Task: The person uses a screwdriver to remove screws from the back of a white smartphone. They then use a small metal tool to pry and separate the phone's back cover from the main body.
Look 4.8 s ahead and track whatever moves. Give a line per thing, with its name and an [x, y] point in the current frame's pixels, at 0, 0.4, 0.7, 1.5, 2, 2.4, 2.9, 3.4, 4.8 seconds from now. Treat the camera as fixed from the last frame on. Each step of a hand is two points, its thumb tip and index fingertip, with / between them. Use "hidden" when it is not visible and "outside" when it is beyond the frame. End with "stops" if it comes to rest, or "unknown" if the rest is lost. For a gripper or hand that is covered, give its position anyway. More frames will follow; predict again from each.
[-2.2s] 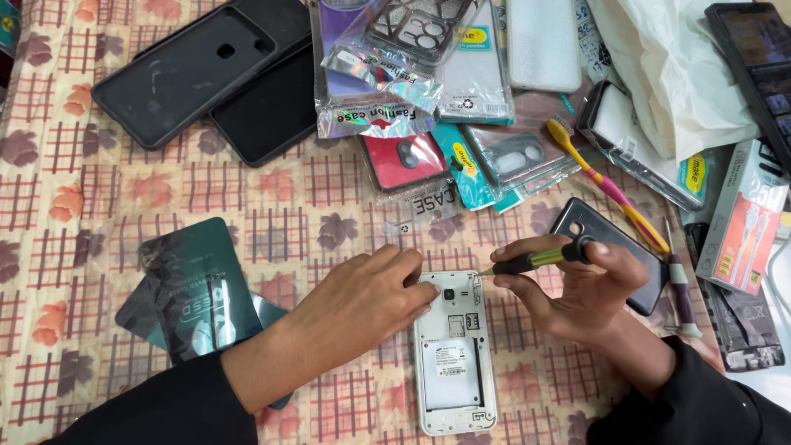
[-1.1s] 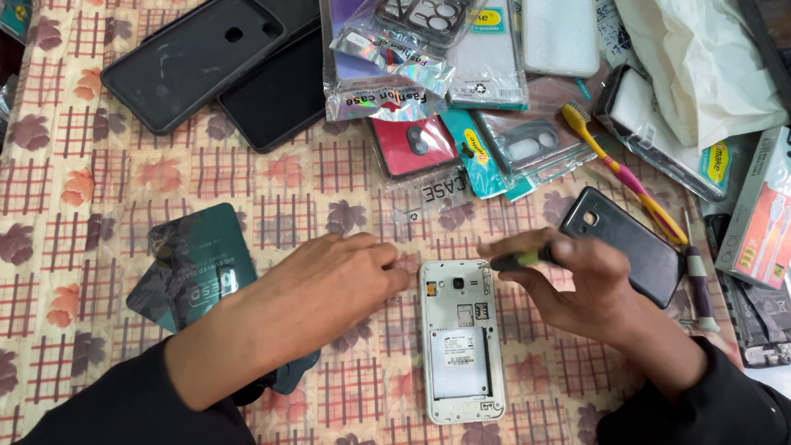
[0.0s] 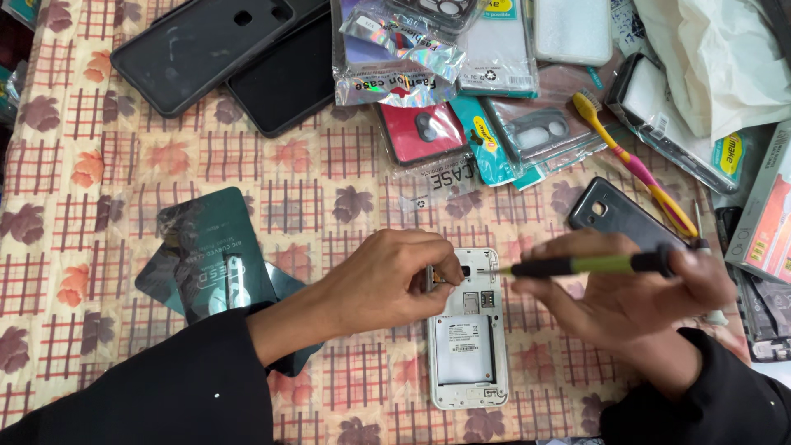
green and black screwdriver: [587, 265] [596, 302] [602, 302] [594, 314] [555, 286] [543, 280] [528, 281] [529, 284] [521, 270]
left hand: [445, 292]/[447, 283] [468, 297]/[464, 280] [467, 292]/[465, 267] [465, 285]/[470, 247] [450, 240]/[449, 217] [443, 236]/[445, 218] [443, 238]/[445, 219] [454, 262]/[454, 228] [453, 325]/[467, 241]
right hand: [525, 274]/[638, 253] [533, 315]/[583, 275] [535, 320]/[568, 285] [535, 305]/[546, 286] [536, 306]/[559, 276] [585, 290]/[525, 289] [509, 300]/[507, 275] [491, 294]/[543, 254] [496, 280]/[550, 247]

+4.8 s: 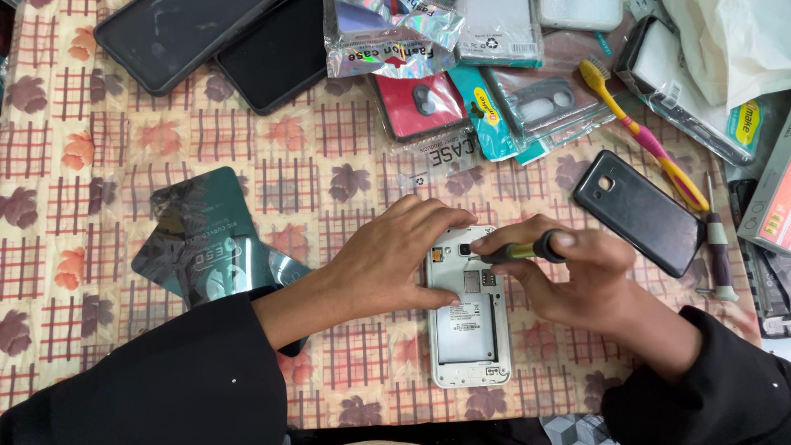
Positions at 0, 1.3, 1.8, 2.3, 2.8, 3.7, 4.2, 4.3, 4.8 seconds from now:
green and black screwdriver: [519, 251] [518, 260] [524, 245] [524, 237] [528, 265] [515, 259] [523, 268] [517, 248] [604, 214]
left hand: [451, 307]/[465, 222] [450, 307]/[460, 222] [455, 307]/[460, 200] [454, 310]/[456, 211] [456, 307]/[462, 208] [460, 311]/[466, 212] [457, 313]/[460, 209] [457, 312]/[455, 208] [451, 309]/[464, 217]
right hand: [494, 261]/[549, 226] [476, 287]/[560, 240] [500, 261]/[559, 220] [505, 271]/[565, 232] [495, 275]/[579, 249] [488, 270]/[500, 247] [485, 287]/[565, 258] [503, 278]/[550, 249] [529, 237]/[652, 176]

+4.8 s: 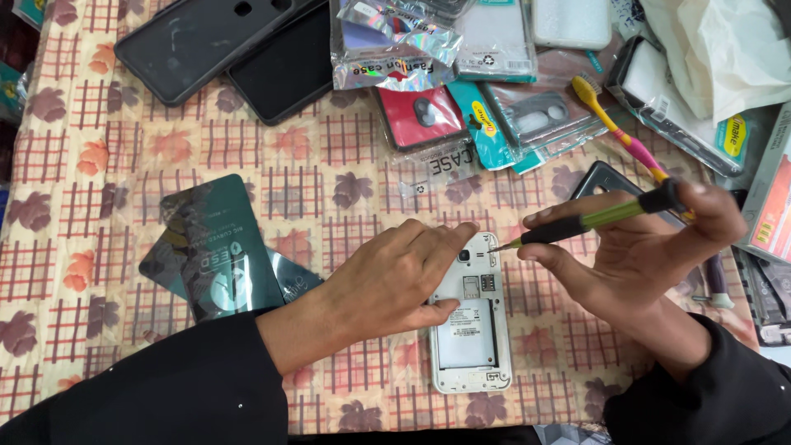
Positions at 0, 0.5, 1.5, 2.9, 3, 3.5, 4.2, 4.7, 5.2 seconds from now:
green and black screwdriver: [596, 219] [534, 248] [533, 260] [488, 249] [492, 239] [503, 257] [506, 252] [514, 242] [503, 257]
left hand: [450, 314]/[462, 223] [459, 317]/[457, 219] [459, 311]/[455, 217] [458, 310]/[455, 220] [459, 311]/[448, 232] [459, 310]/[454, 221] stops
right hand: [525, 242]/[639, 182] [532, 258]/[566, 187] [586, 252]/[510, 258] [496, 258]/[516, 243] [488, 264]/[518, 221] [495, 275]/[534, 248] [489, 273]/[535, 234] [496, 274]/[532, 226] [487, 277]/[532, 236]

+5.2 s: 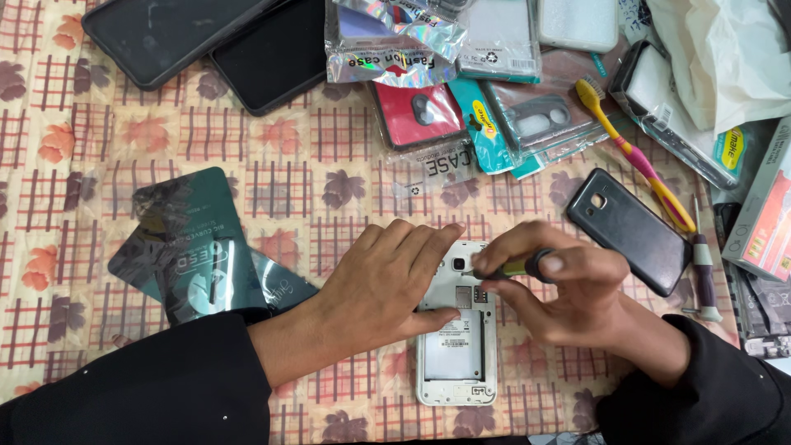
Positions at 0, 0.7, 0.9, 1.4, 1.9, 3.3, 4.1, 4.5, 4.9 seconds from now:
green and black screwdriver: [510, 268] [552, 238] [547, 233] [538, 233] [537, 224] [569, 228] [513, 233] [507, 235] [451, 226]
left hand: [456, 325]/[452, 229] [452, 325]/[455, 239] [454, 321]/[453, 251] [452, 320]/[450, 249] [452, 315]/[453, 247] [446, 309]/[443, 306] [451, 327]/[448, 305] [453, 324]/[447, 307] [455, 328]/[444, 311]
right hand: [489, 286]/[547, 251] [514, 249]/[586, 226] [506, 243]/[579, 218] [500, 243]/[567, 210] [511, 250]/[566, 210] [525, 234]/[606, 208] [488, 242]/[547, 216] [476, 244]/[529, 219] [460, 248]/[481, 216]

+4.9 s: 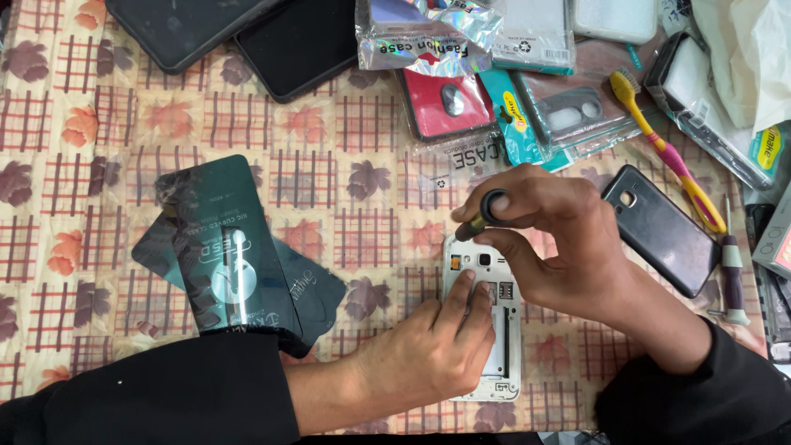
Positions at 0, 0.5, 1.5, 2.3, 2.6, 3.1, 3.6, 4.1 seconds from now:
green and black screwdriver: [476, 222] [492, 210] [502, 227] [499, 240] [486, 248] [605, 260] [639, 276] [600, 229]
left hand: [471, 325]/[461, 308] [470, 333]/[460, 312] [441, 230]/[436, 216] [445, 247]/[450, 240] [448, 251]/[449, 240] [451, 259]/[444, 244] [462, 415]/[502, 251] [466, 410]/[491, 247]
right hand: [482, 245]/[510, 213] [475, 251]/[526, 205] [488, 259]/[552, 226] [471, 263]/[530, 228] [478, 267]/[515, 246] [572, 269]/[559, 235] [611, 292]/[608, 246] [563, 249]/[668, 216]

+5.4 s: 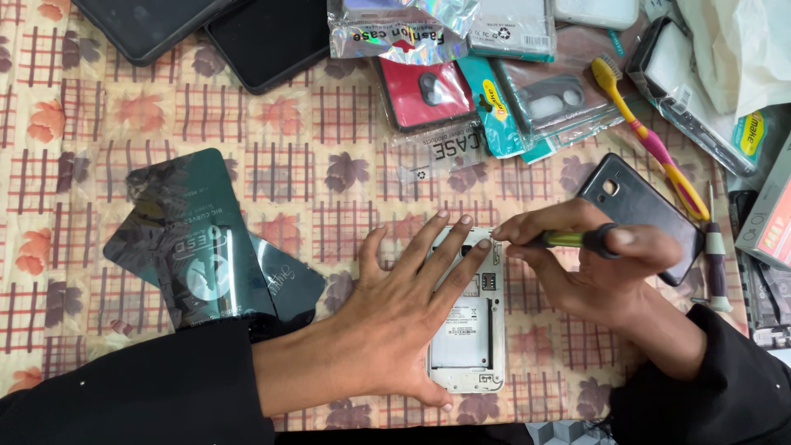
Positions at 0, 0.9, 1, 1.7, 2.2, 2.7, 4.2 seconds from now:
green and black screwdriver: [559, 239] [575, 236] [555, 200] [544, 223] [544, 223] [544, 223] hidden
purple and gray screwdriver: [714, 257] [714, 257] [714, 257] [714, 257] [714, 259] [754, 246] [509, 228]
white smartphone with exposed back: [466, 309] [464, 280] [461, 279] [461, 280] [461, 280] [461, 280] [467, 299]
left hand: [439, 412]/[479, 245] [442, 381]/[464, 225] [442, 381]/[466, 222] [453, 401]/[482, 267] [433, 405]/[444, 315] [524, 423]/[518, 342] [486, 428]/[472, 296]
right hand: [530, 246]/[606, 235] [563, 242]/[558, 225] [552, 227]/[550, 179] [685, 153]/[692, 137] [671, 175]/[693, 160] [640, 180]/[678, 153] [494, 239]/[543, 201]

